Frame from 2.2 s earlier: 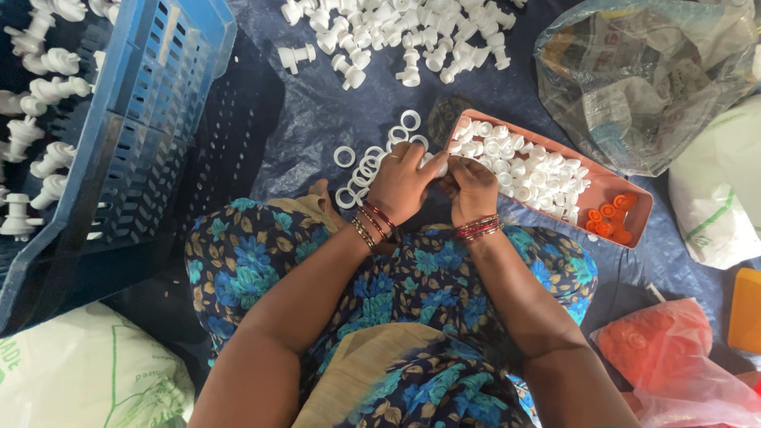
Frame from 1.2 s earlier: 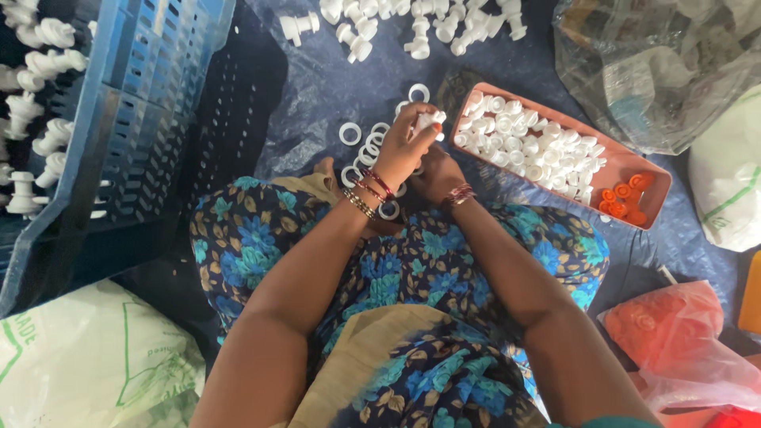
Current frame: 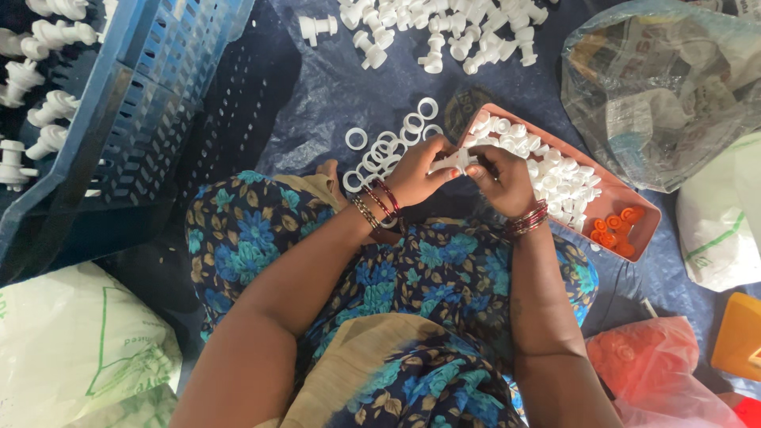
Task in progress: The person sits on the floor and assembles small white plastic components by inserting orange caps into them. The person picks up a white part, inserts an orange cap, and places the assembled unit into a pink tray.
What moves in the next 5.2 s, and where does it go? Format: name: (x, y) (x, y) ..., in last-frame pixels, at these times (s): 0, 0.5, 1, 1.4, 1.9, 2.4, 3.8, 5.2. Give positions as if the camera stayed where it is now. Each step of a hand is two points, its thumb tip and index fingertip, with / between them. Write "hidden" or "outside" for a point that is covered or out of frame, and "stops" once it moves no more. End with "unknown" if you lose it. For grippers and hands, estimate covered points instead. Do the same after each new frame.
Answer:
white plastic tap body: (433, 53) (433, 53) (433, 53) (433, 53) (433, 53) (433, 53) (433, 169) (441, 176)
left hand: (459, 171)/(451, 153) (459, 171)/(451, 153) (459, 174)/(451, 156) (457, 180)/(452, 162) (450, 188)/(453, 176) (441, 165)/(441, 131) (447, 173)/(452, 159) (453, 189)/(462, 162)
right hand: (468, 173)/(469, 151) (470, 173)/(480, 126) (470, 172)/(478, 127) (465, 179)/(473, 136) (463, 159)/(461, 155) (453, 132)/(453, 125) (598, 240)/(609, 236) (468, 194)/(458, 177)

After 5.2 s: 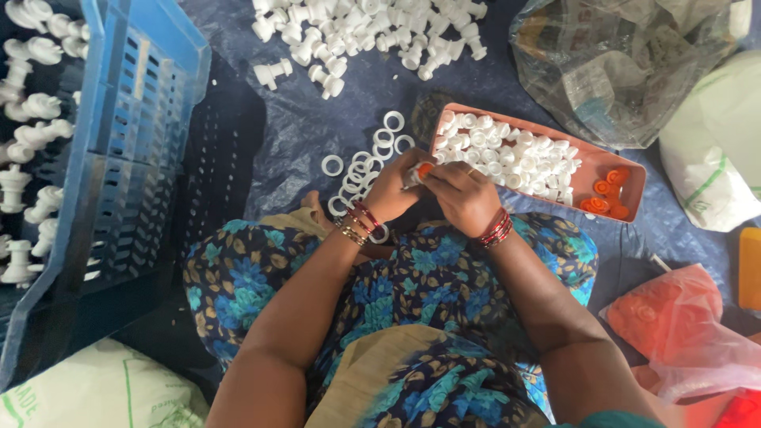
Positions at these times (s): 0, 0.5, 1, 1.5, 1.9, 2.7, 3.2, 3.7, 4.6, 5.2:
white plastic tap body: (415, 176) (411, 175) (412, 172) (415, 163) (416, 162) (416, 166) (390, 143) (420, 164) (421, 169) hidden
white plastic tap top: hidden hidden hidden (438, 148) (418, 158) (421, 164) (397, 137) (436, 159) (436, 160) hidden
left hand: (426, 186)/(427, 159) (431, 183)/(422, 160) (430, 183)/(421, 159) (428, 176)/(418, 152) (414, 175)/(413, 148) (426, 180)/(421, 150) (402, 149)/(396, 135) (426, 172)/(413, 152) (424, 177)/(412, 157) (420, 183)/(416, 169)
right hand: (437, 188)/(422, 175) (505, 135)/(513, 132) (493, 143)/(506, 132) (442, 161)/(441, 142) (427, 166)/(429, 151) (430, 170)/(427, 158) (398, 185)/(395, 171) (437, 174)/(424, 147) (435, 173)/(435, 128) (428, 156)/(427, 149)

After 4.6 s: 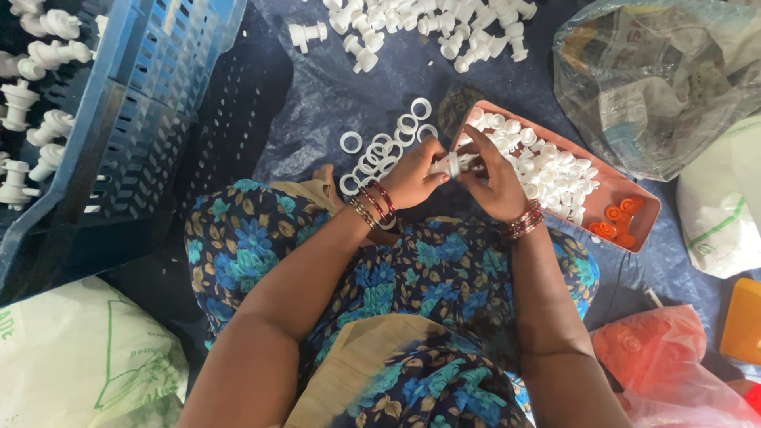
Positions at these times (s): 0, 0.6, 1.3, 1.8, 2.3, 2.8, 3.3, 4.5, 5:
white plastic tap body: (445, 166) hidden hidden (407, 60) hidden hidden hidden hidden hidden
white plastic tap body: (474, 51) (474, 51) (474, 51) (460, 47) (451, 45) (398, 139) (423, 159) (441, 168) (441, 156)
left hand: (448, 175)/(440, 153) (442, 180)/(442, 166) (444, 184)/(448, 166) (403, 127)/(373, 103) (411, 132)/(395, 118) (403, 132)/(406, 139) (435, 172)/(432, 151) (448, 183)/(461, 154) (450, 172)/(452, 143)
right hand: (462, 173)/(472, 128) (457, 155)/(457, 147) (455, 163)/(454, 162) (470, 74)/(453, 63) (445, 70)/(456, 55) (448, 164)/(453, 144) (606, 220)/(611, 212) (462, 176)/(461, 170) (541, 137)/(539, 131)

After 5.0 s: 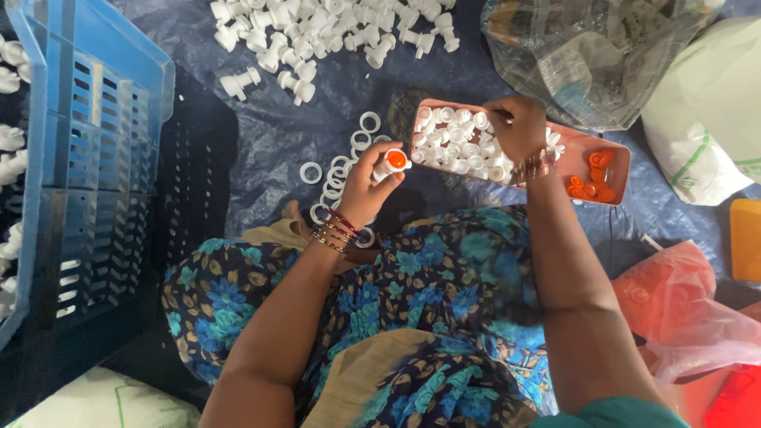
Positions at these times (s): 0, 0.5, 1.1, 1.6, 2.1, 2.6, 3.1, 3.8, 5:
white plastic tap body: (389, 164) (390, 168) (387, 169) (383, 173) (392, 181) (392, 183) (389, 172) (358, 139) (389, 164)
orange cap insert: (396, 158) (397, 163) (394, 165) (393, 169) (402, 179) hidden hidden hidden hidden
white plastic tap top: hidden hidden (409, 149) (407, 164) (416, 180) (408, 175) (400, 168) (369, 132) (416, 156)
left hand: (404, 176)/(399, 148) (403, 177)/(401, 150) (408, 178)/(398, 152) (404, 178)/(403, 161) (407, 190)/(414, 172) (400, 171)/(413, 171) (412, 183)/(402, 153) (367, 139)/(364, 128) (400, 169)/(386, 150)
right hand: (487, 116)/(484, 111) (478, 125)/(479, 114) (424, 155)/(421, 144) (417, 174)/(412, 151) (419, 195)/(413, 169) (417, 174)/(415, 165) (412, 168)/(412, 162) (366, 195)/(362, 183) (403, 176)/(393, 143)

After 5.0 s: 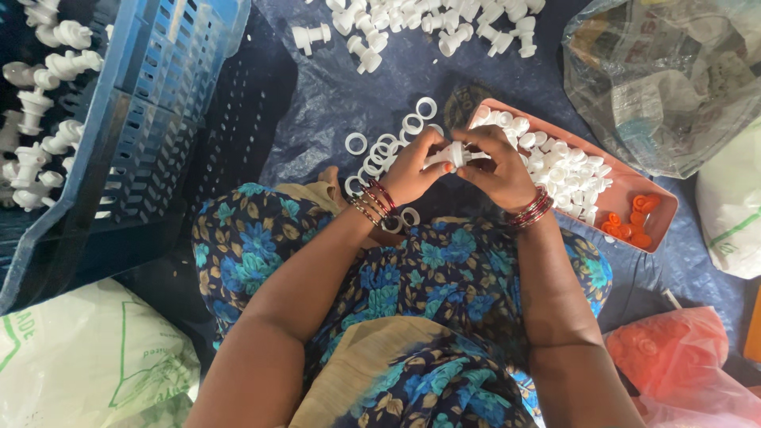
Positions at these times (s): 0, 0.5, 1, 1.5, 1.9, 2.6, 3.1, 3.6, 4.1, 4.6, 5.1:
white plastic tap body: (444, 156) (442, 157) (443, 156) (447, 174) (448, 131) hidden hidden hidden hidden hidden hidden
white plastic tap body: hidden hidden hidden hidden hidden (372, 78) (431, 163) (434, 157) (441, 161) stops
orange cap insert: hidden hidden hidden hidden hidden hidden hidden (604, 180) (452, 158) (450, 153) (448, 153)
left hand: (451, 163)/(442, 142) (453, 166)/(443, 144) (450, 164)/(439, 146) (447, 180)/(443, 164) (422, 148)/(405, 117) (389, 123)/(368, 99) (448, 179)/(445, 150) (445, 167)/(441, 144) (454, 177)/(459, 148) (453, 172)/(457, 146) (454, 170)/(453, 147)
right hand: (457, 171)/(455, 136) (461, 163)/(468, 118) (462, 164)/(471, 114) (458, 154)/(456, 156) (454, 110)/(455, 99) (374, 95)/(368, 71) (587, 156)/(591, 153) (599, 179)/(602, 177) (464, 164)/(462, 161) (478, 175)/(463, 163) (512, 141)/(521, 137)

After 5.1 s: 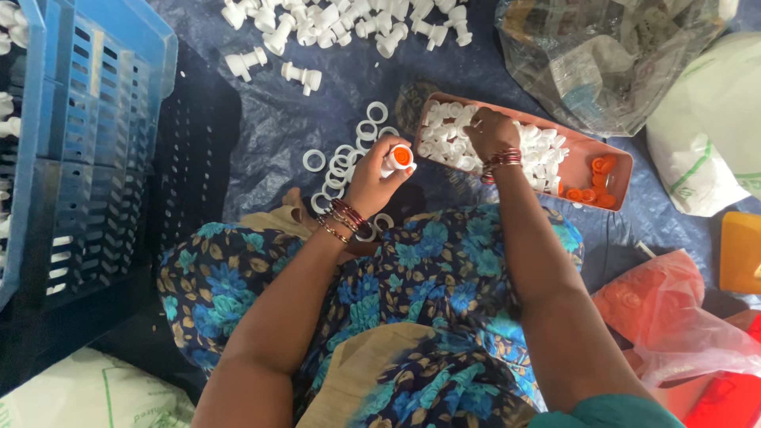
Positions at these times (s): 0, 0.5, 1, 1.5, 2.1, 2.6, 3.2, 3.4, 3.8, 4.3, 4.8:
white plastic tap body: (396, 159) (396, 158) (390, 155) (393, 158) (396, 168) (393, 147) (384, 142) (394, 150) (399, 157) (400, 159) (405, 164)
white plastic tap top: hidden (447, 121) (398, 150) (403, 154) (406, 165) (406, 142) (402, 138) (409, 144) (420, 152) (421, 150) hidden
white plastic ring: hidden hidden hidden hidden hidden hidden hidden (420, 136) (410, 154) (410, 156) (410, 160)
left hand: (411, 170)/(406, 148) (411, 166)/(405, 143) (393, 165)/(397, 138) (392, 166)/(398, 143) (410, 179)/(409, 157) (405, 161)/(400, 132) (394, 142)/(393, 130) (404, 157)/(400, 135) (409, 166)/(395, 147) (406, 167)/(396, 150) (408, 172)/(400, 158)
right hand: (466, 130)/(474, 125) (452, 130)/(453, 119) (412, 162)/(414, 150) (413, 163)/(417, 154) (423, 170)/(420, 167) (420, 147)/(421, 137) (410, 152)/(413, 142) (426, 142)/(429, 129) (418, 166)/(410, 140) (418, 163)/(416, 118) (412, 168)/(411, 123)

